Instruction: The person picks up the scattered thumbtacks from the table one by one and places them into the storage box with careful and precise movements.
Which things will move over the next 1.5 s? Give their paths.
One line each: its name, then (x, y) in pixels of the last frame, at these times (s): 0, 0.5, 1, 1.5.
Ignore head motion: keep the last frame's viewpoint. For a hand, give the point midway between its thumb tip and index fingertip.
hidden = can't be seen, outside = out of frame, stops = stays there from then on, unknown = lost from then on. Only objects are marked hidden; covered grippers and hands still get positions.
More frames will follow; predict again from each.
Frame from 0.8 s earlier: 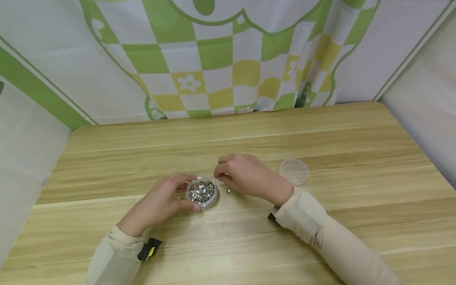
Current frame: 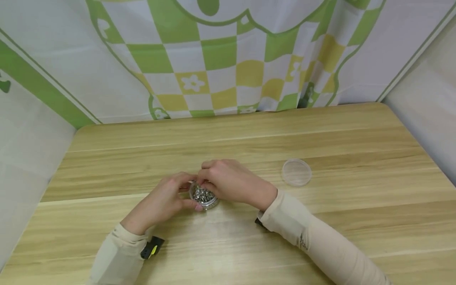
silver thumbtack: (231, 191) (231, 191) (217, 188) (202, 186)
right hand: (197, 185) (220, 181) (227, 190) (201, 187)

